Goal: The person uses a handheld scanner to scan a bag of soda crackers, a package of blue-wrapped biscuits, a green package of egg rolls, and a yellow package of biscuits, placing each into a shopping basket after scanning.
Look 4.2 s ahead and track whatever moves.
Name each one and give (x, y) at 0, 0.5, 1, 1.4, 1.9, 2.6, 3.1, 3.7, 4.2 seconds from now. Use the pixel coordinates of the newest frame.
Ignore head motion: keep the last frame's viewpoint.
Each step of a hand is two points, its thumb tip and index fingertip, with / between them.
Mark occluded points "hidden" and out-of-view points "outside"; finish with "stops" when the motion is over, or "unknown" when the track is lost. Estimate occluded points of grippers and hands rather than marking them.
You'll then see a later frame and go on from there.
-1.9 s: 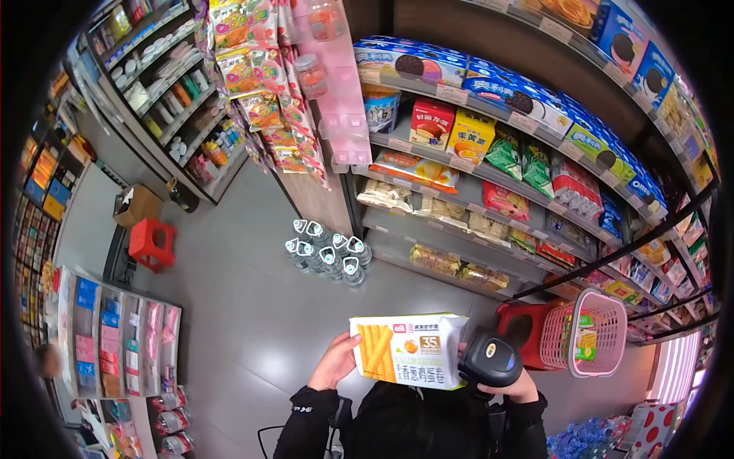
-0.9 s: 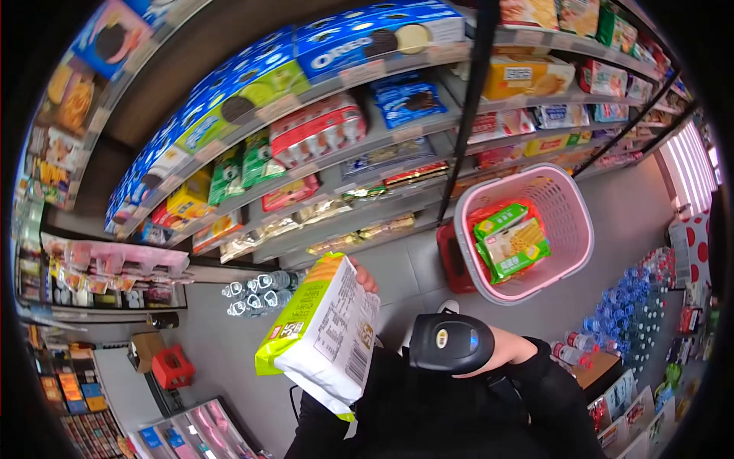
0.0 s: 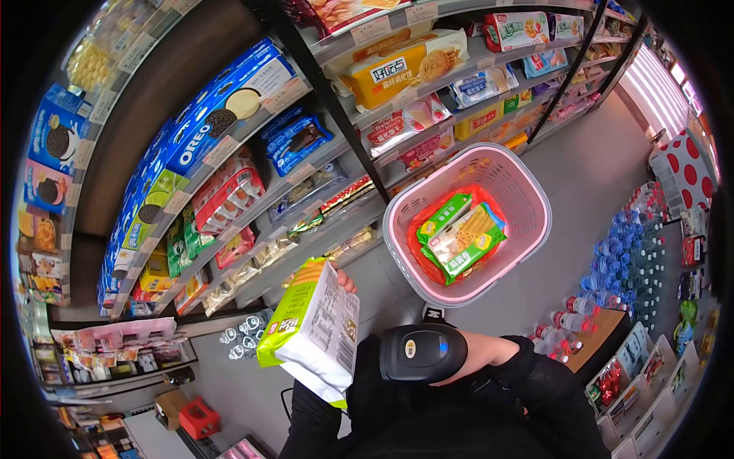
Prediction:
black handheld barcode scanner: (422, 352) (472, 315) (517, 255) (508, 213) (493, 199) (501, 231) (375, 328) (277, 423) (260, 439)
green and white egg roll package: (312, 329) (373, 307) (447, 240) (455, 235) (449, 218) (440, 218) (441, 231) stops
left hand: (303, 276)/(331, 266) (326, 266)/(356, 265) (398, 240)/(417, 239) (427, 248)/(431, 241) (424, 237)/(424, 230) (432, 254)/(420, 240) (326, 331)/(328, 318) (262, 425)/(263, 415) (269, 442)/(271, 435)
right hand: (432, 386)/(410, 353) (462, 351)/(454, 303) (507, 284)/(510, 246) (506, 231)/(502, 219) (491, 209)/(488, 207) (493, 247)/(490, 234) (375, 350)/(371, 330) (289, 437)/(279, 424) (271, 452)/(264, 439)

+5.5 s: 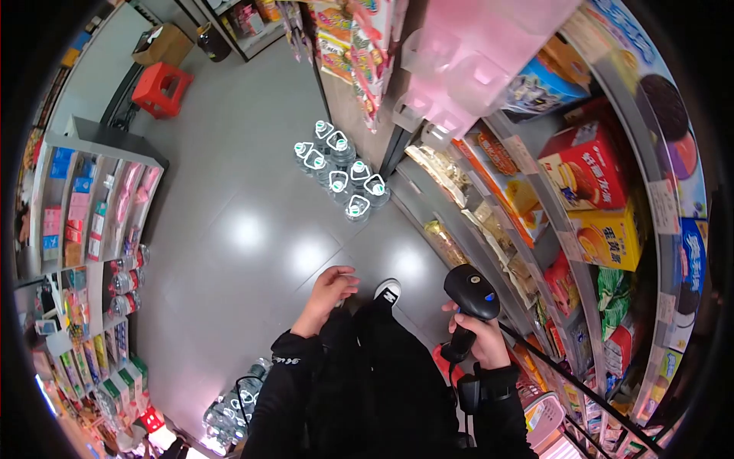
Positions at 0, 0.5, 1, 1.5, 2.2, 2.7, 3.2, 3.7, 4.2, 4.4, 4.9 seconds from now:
black handheld barcode scanner: (471, 294) (406, 299) (388, 324) (407, 324) (459, 303) (476, 298) (482, 301) (472, 301) (476, 305) (476, 312) (451, 322)
green and white egg roll package: hidden hidden hidden hidden hidden hidden hidden (436, 198) (436, 200) (435, 205) (380, 253)
left hand: (346, 279)/(352, 271) (288, 256)/(297, 248) (282, 238)/(290, 233) (347, 213)/(350, 210) (423, 198)/(427, 200) (443, 187)/(440, 174) (439, 186)/(439, 185) (424, 216)/(420, 212) (433, 201)/(417, 203) (429, 210)/(427, 210) (355, 249)/(364, 240)
right hand: (458, 318)/(456, 302) (392, 322)/(392, 313) (370, 343)/(371, 333) (393, 343)/(391, 332) (452, 320)/(447, 314) (469, 312)/(464, 307) (474, 315)/(468, 310) (464, 317)/(459, 308) (467, 316)/(463, 310) (465, 326)/(461, 317) (439, 341)/(437, 324)

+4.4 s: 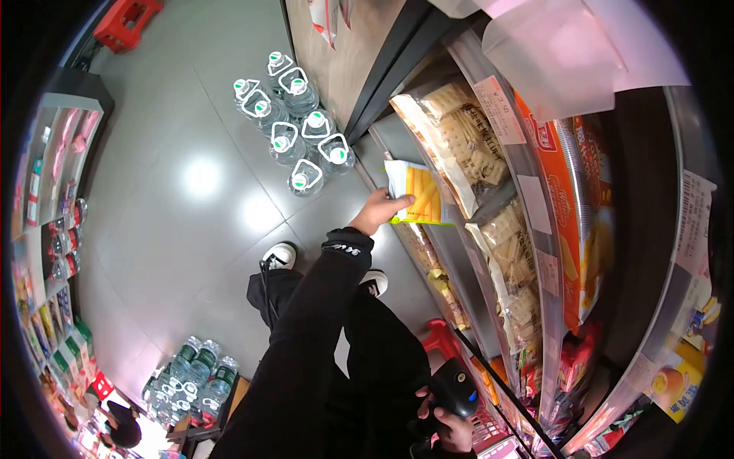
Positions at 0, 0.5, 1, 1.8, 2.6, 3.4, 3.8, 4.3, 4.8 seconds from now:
black handheld barcode scanner: (454, 389) (420, 437) outside hidden outside outside outside outside outside
green and white egg roll package: (417, 194) (329, 273) (274, 351) (178, 358) outside outside outside outside (449, 445)
left hand: (408, 201)/(405, 199) (267, 279)/(290, 255) (123, 403)/(146, 354) (52, 366)/(96, 353) outside unknown
right hand: (436, 412)/(431, 388) outside/(395, 428) outside unknown

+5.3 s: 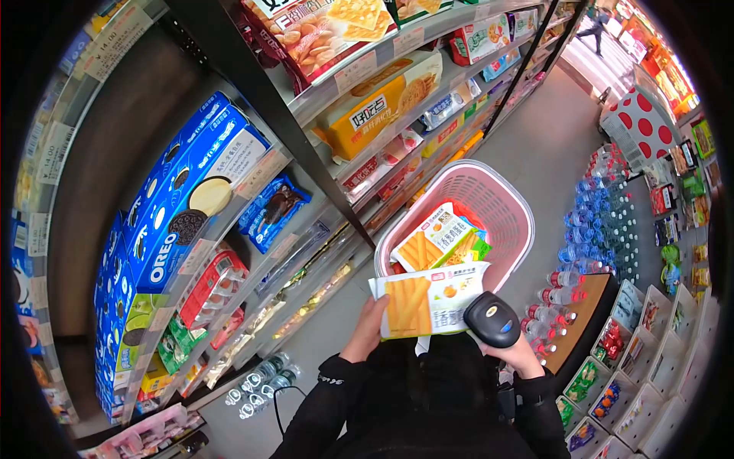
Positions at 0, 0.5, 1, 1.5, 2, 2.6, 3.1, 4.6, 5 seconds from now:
black handheld barcode scanner: (492, 320) (522, 260) (500, 246) (496, 252) (524, 244) (557, 223) (533, 285) (355, 397) (339, 373)
green and white egg roll package: (430, 302) (472, 278) (462, 262) (460, 269) (465, 274) stops
left hand: (387, 294)/(393, 291) (446, 293)/(445, 287) (449, 290)/(442, 281) (450, 292)/(446, 285) (453, 319)/(450, 308) (422, 385)/(417, 374) (380, 421)/(378, 409) outside outside
right hand: (481, 348)/(487, 316) (523, 285)/(517, 265) (508, 265)/(498, 253) (503, 270)/(494, 260) (530, 265)/(517, 252) (553, 249)/(548, 233) (528, 310)/(523, 290) (371, 415)/(360, 401) (353, 392)/(346, 378)

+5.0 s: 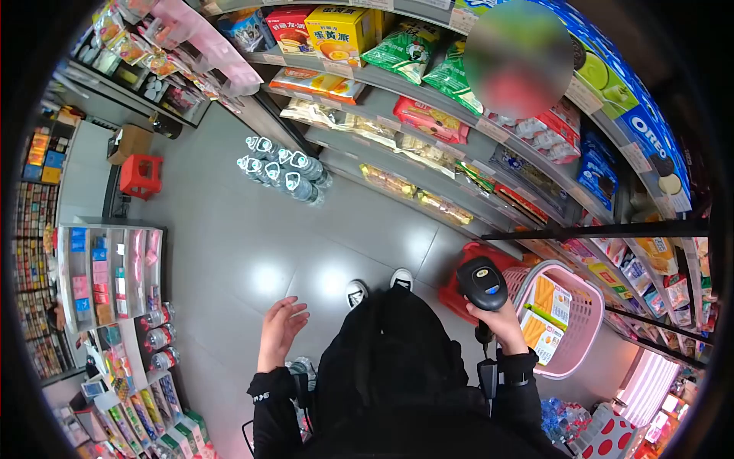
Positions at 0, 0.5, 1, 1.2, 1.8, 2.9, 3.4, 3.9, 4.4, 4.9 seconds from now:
black handheld barcode scanner: (483, 285) (448, 277) (345, 251) (324, 241) (338, 228) (352, 230) (371, 226) (388, 218) (388, 222) (384, 228)
left hand: (288, 306)/(294, 298) (265, 288)/(272, 283) (212, 275)/(219, 271) (208, 269)/(214, 266) (232, 243)/(238, 241) (310, 215)/(314, 217) (336, 201)/(339, 203) (360, 181)/(358, 175) (380, 176)/(382, 167) (378, 181)/(381, 179)
right hand: (469, 308)/(474, 292) (433, 300)/(441, 285) (331, 277)/(341, 261) (312, 268)/(321, 255) (324, 251)/(331, 238) (350, 237)/(345, 238) (373, 229)/(365, 236) (391, 220)/(383, 228) (392, 224)/(382, 232) (386, 230)/(376, 239)

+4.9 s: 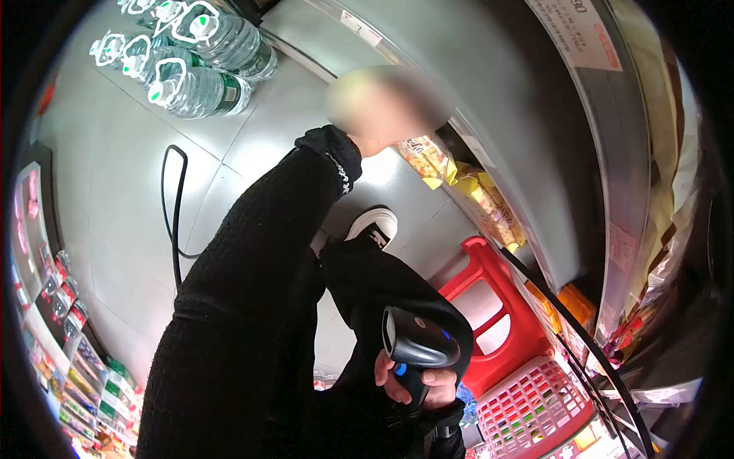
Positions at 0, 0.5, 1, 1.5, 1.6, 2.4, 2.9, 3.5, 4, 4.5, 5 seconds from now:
black handheld barcode scanner: (419, 341) (407, 377) hidden hidden hidden hidden hidden hidden outside outside outside
yellow biscuit package: (411, 145) (307, 190) outside hidden hidden hidden hidden hidden outside outside outside
left hand: (403, 123)/(412, 119) (282, 210)/(291, 168) unknown
right hand: (433, 377)/(389, 362) (430, 411)/(381, 397) unknown

